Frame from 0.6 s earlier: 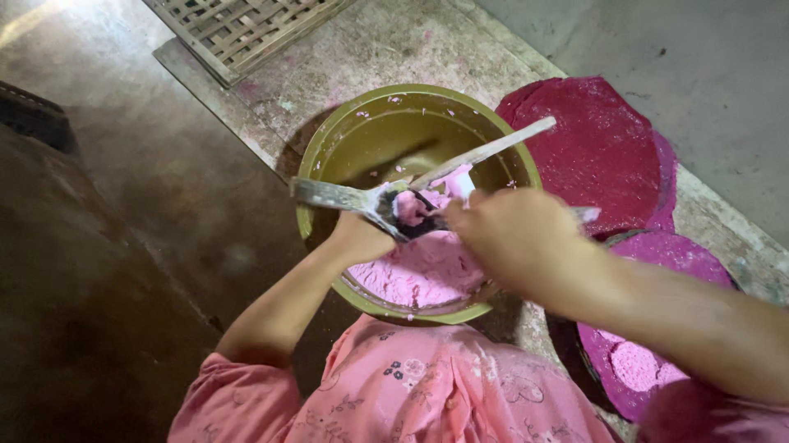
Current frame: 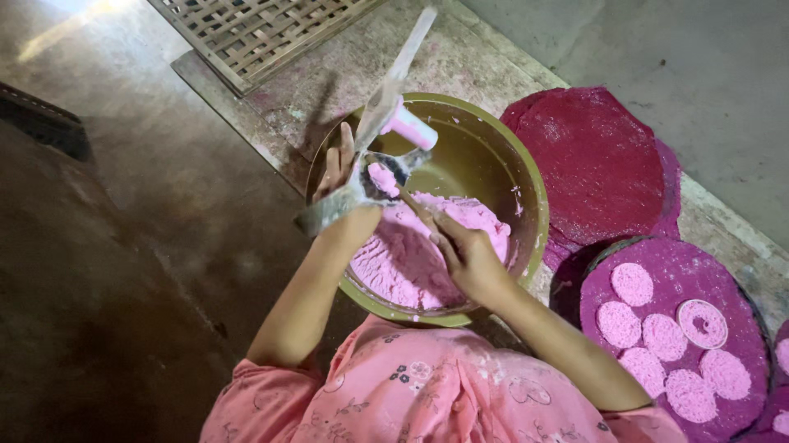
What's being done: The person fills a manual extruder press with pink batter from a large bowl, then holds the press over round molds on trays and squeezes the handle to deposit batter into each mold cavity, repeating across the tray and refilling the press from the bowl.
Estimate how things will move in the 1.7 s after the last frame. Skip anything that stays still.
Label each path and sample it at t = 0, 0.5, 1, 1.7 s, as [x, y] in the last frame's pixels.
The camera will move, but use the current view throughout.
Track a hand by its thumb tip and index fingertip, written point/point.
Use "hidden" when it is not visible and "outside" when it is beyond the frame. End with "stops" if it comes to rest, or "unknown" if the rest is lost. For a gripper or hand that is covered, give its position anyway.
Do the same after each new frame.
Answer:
metal extruder press: [375, 178] [448, 232] [588, 357] [761, 401]
flat metal spatula knife: [419, 212] [389, 267] stops
left hand: [377, 184]/[366, 146] [442, 263]/[452, 243] [569, 370]/[590, 347] [775, 312]/outside
right hand: [436, 234]/[429, 205] [572, 223]/[562, 152] [654, 431]/[687, 419] outside

